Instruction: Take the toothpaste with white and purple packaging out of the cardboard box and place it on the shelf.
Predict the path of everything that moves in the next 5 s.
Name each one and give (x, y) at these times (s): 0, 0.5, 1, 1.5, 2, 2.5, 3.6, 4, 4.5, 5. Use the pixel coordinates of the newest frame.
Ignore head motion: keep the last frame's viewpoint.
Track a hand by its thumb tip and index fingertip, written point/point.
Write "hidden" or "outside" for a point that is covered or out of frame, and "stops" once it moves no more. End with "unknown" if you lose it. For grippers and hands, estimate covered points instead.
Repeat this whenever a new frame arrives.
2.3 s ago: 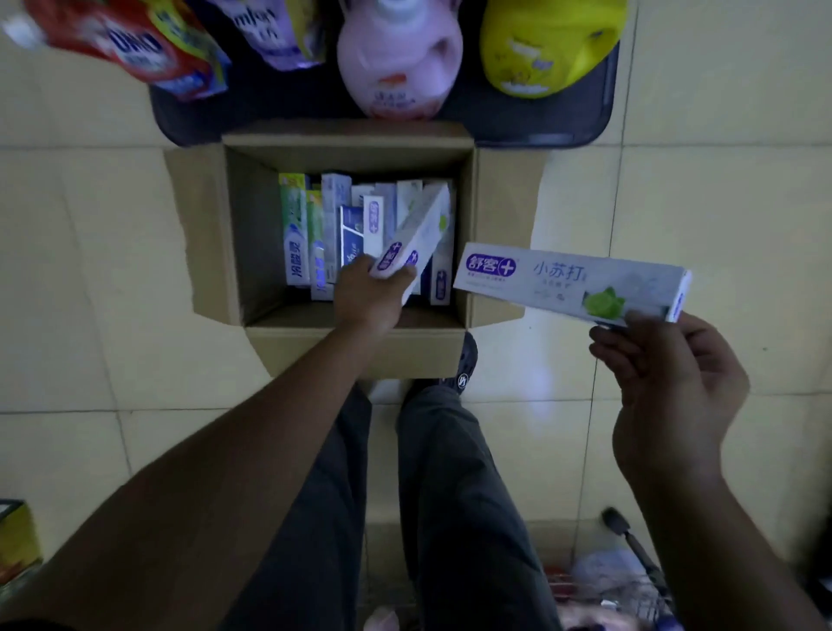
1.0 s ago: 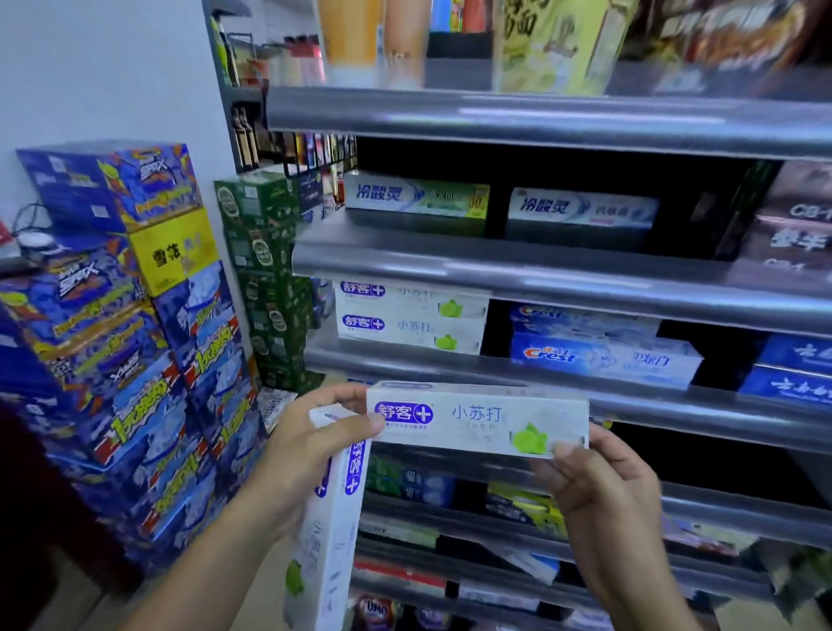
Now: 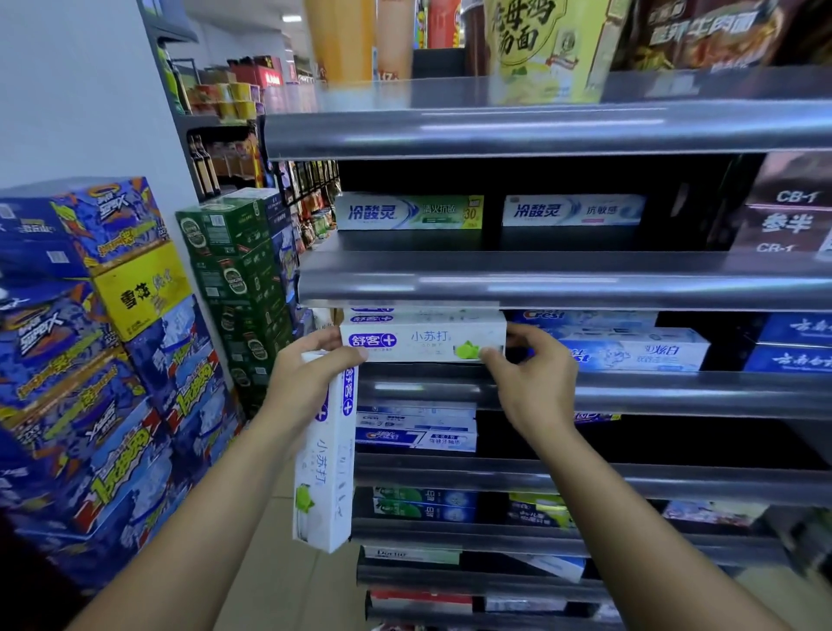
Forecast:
white and purple toothpaste box: (424, 338) (417, 351) stops
white and purple toothpaste box: (326, 449) (319, 455) (369, 418) (414, 352) (416, 322) (415, 322) hidden hidden hidden hidden
left hand: (368, 352)/(362, 329) (363, 359)/(357, 341) (293, 318)/(330, 331) (330, 350)/(333, 350) (341, 315)/(341, 317) (348, 330)/(338, 323) outside outside outside outside
right hand: (487, 345)/(498, 326) (480, 358)/(485, 348) (391, 512)/(402, 449) (482, 372)/(503, 358) (480, 329)/(490, 320) (481, 336)/(492, 327) (619, 621)/(615, 611) outside outside outside

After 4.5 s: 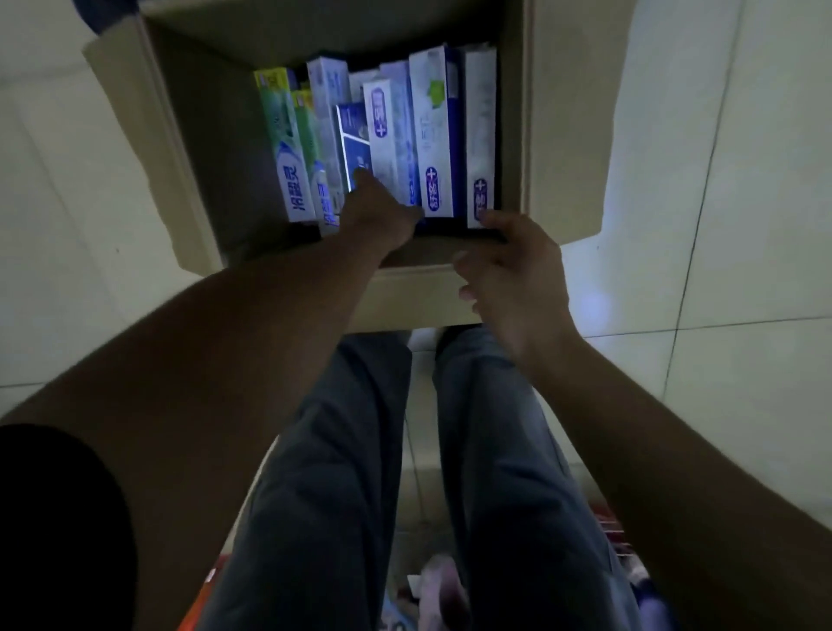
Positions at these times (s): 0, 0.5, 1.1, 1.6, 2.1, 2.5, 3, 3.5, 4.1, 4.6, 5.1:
white and purple toothpaste box: (382, 137) (383, 181) (576, 161) (590, 114) hidden hidden hidden hidden hidden hidden hidden
white and purple toothpaste box: (433, 133) (433, 133) (434, 124) (418, 106) hidden hidden hidden hidden hidden hidden hidden
left hand: (422, 209)/(360, 173) (391, 192)/(380, 209) (434, 174)/(453, 174) (417, 151)/(425, 153) unknown
right hand: (461, 257)/(474, 221) (401, 294)/(408, 202) (595, 191)/(605, 214) (618, 152)/(636, 146) unknown

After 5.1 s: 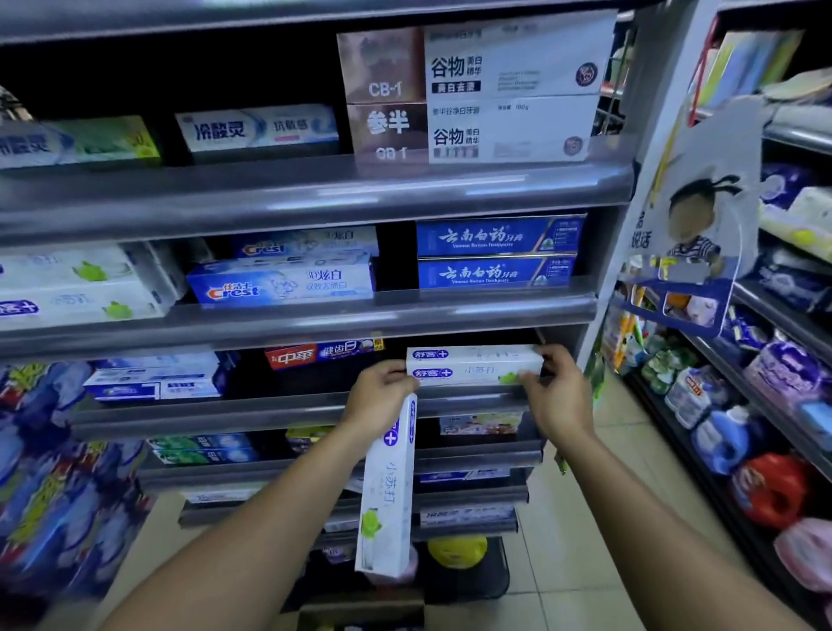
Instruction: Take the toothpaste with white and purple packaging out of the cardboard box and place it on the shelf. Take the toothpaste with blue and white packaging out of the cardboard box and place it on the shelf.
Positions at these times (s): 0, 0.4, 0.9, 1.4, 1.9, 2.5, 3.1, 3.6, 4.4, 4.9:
white and purple toothpaste box: (387, 481) (411, 464) (435, 430) (466, 351) (469, 346) stops
left hand: (418, 381)/(415, 367) (391, 360)/(397, 369) (361, 361)/(364, 385) (399, 361)/(394, 346) (406, 357)/(400, 347) (393, 379)/(379, 354) outside outside outside outside
right hand: (525, 370)/(534, 353) (518, 398)/(532, 372) (459, 489)/(474, 460) (516, 357)/(536, 341) (517, 357)/(533, 349) (527, 369)/(542, 356) outside outside outside outside

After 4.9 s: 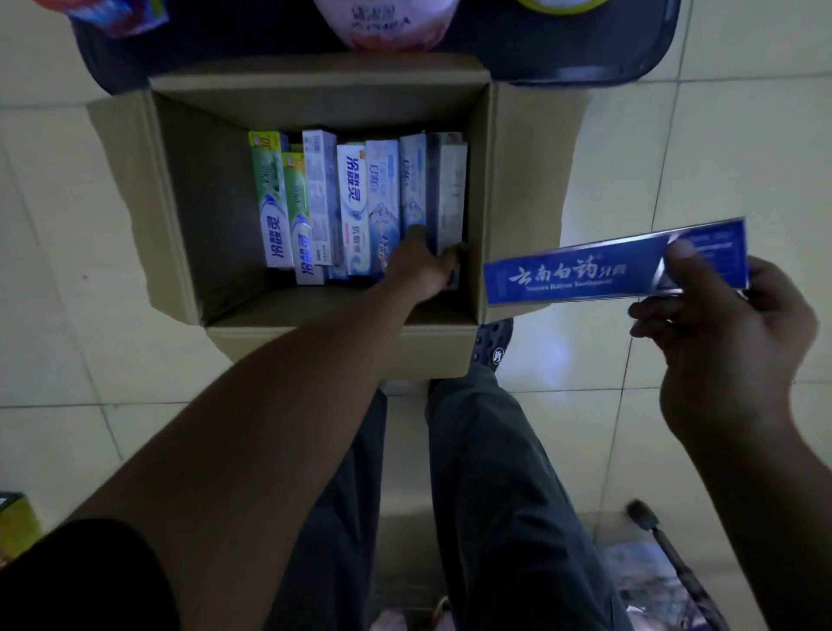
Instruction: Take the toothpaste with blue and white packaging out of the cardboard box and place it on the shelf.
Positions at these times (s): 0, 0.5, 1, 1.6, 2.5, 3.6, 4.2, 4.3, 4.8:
dark blue Yunnan Baiyao toothpaste box: (615, 261) (571, 258) hidden hidden hidden hidden hidden hidden hidden
white and purple toothpaste box: (450, 208) (389, 215) hidden hidden hidden hidden hidden hidden hidden
left hand: (459, 246)/(430, 238) (374, 252)/(356, 228) unknown
right hand: (681, 246)/(693, 262) (646, 235)/(654, 259) unknown

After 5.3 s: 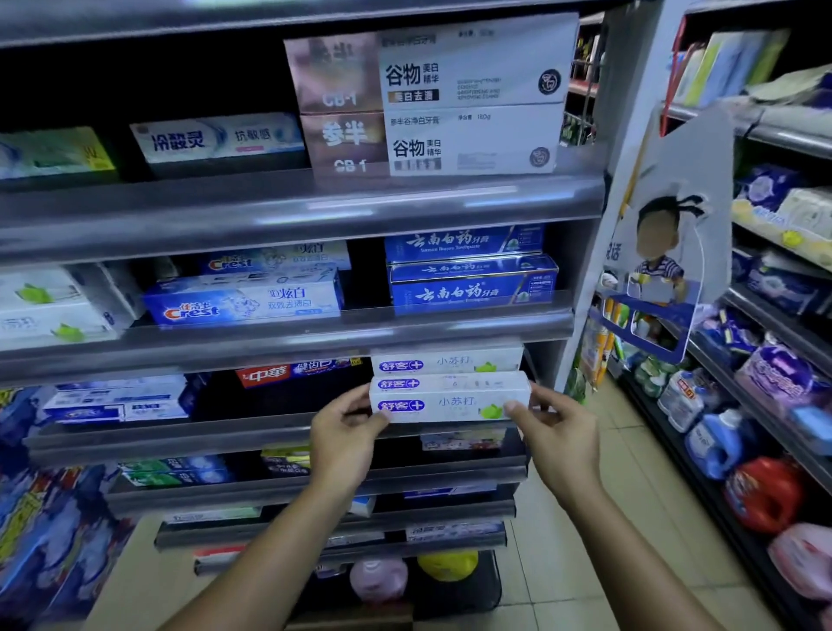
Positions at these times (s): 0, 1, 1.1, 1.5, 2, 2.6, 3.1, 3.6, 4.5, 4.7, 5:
blue and white toothpaste box: hidden outside outside outside outside outside outside outside (296, 629) (266, 571) (227, 512)
blue and white toothpaste box: hidden outside outside outside outside outside outside outside outside (142, 590) (69, 549)
left hand: (389, 416)/(378, 382) (374, 408)/(368, 385) (357, 438)/(356, 415) outside outside outside outside outside outside (141, 582)/(126, 566) (34, 497)/(29, 483)
right hand: (508, 405)/(520, 386) (506, 391)/(523, 370) (493, 417)/(503, 398) (390, 622)/(389, 616) outside outside outside outside outside/(333, 614) (286, 582)/(311, 558) (250, 510)/(280, 497)

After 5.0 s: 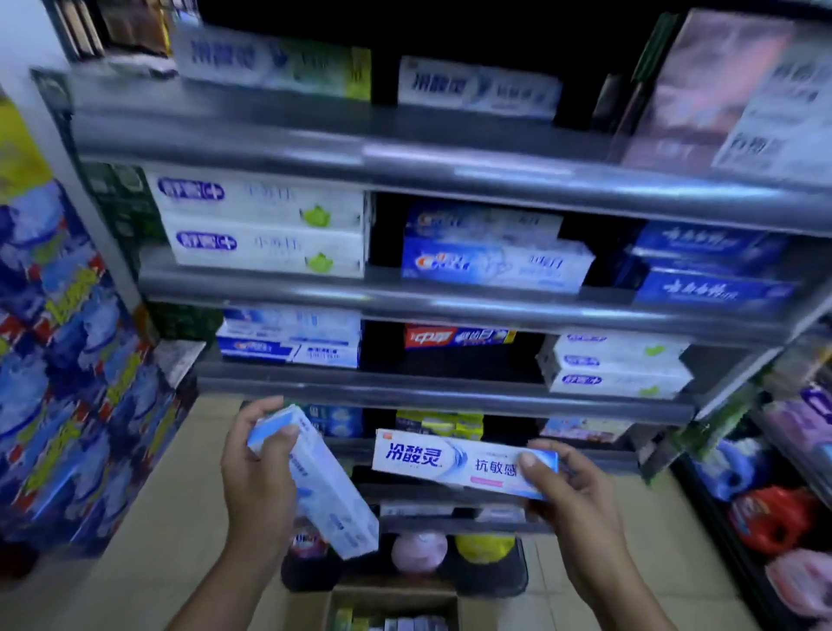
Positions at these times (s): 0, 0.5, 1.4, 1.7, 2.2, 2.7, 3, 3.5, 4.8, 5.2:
blue and white toothpaste box: (465, 464) (531, 343) (570, 68) (538, 75) (518, 113) stops
blue and white toothpaste box: (316, 479) (344, 417) (375, 243) (379, 216) (401, 201) (440, 138) (506, 147) (563, 84) (527, 43) (575, 48)
left hand: (288, 423)/(285, 409) (416, 308)/(407, 292) outside/(445, 21) (440, 12)/(434, 59) outside/(392, 13) outside (339, 63)/(343, 78) (448, 70)/(412, 36) (429, 71)/(390, 70) (471, 267)/(471, 249)
right hand: (521, 465)/(521, 457) (637, 343)/(623, 316) (677, 88)/(731, 39) (613, 90)/(627, 63) (637, 105)/(638, 92) (555, 208)/(489, 232) (638, 178)/(587, 184) (652, 110)/(696, 80) (625, 89)/(629, 108) (614, 256)/(614, 271)

